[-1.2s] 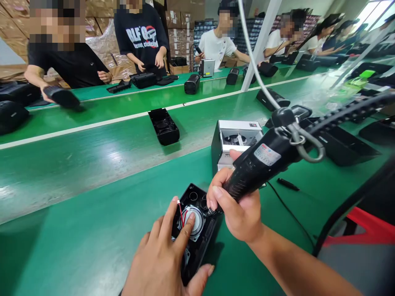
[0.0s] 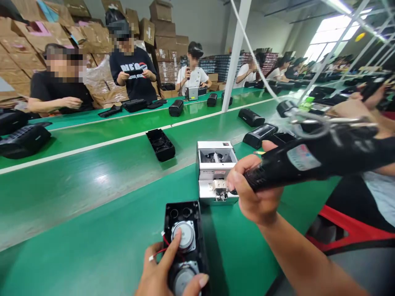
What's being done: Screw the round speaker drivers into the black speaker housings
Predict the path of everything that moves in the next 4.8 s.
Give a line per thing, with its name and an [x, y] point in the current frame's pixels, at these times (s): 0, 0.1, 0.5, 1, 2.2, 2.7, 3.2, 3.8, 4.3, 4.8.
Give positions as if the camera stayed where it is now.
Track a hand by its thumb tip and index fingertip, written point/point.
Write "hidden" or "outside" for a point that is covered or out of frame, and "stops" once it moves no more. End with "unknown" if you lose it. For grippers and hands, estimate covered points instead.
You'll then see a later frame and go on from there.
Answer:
black electric screwdriver: [299, 162] [283, 153] [282, 206] [261, 201] [245, 188] [255, 144] [233, 170] [221, 173] [217, 190] [299, 135]
black speaker housing with round drivers: hidden hidden [198, 253] [200, 255] [193, 250] [191, 242] [192, 246] [191, 246] [190, 246] [182, 238]
right hand: [233, 170]/[254, 147] [225, 172]/[241, 150] [233, 204]/[258, 169] [214, 213]/[234, 181] [209, 206]/[214, 203] [222, 172]/[235, 149] [199, 197]/[208, 179] [192, 201]/[200, 191] [188, 216]/[199, 208] [236, 160]/[258, 136]

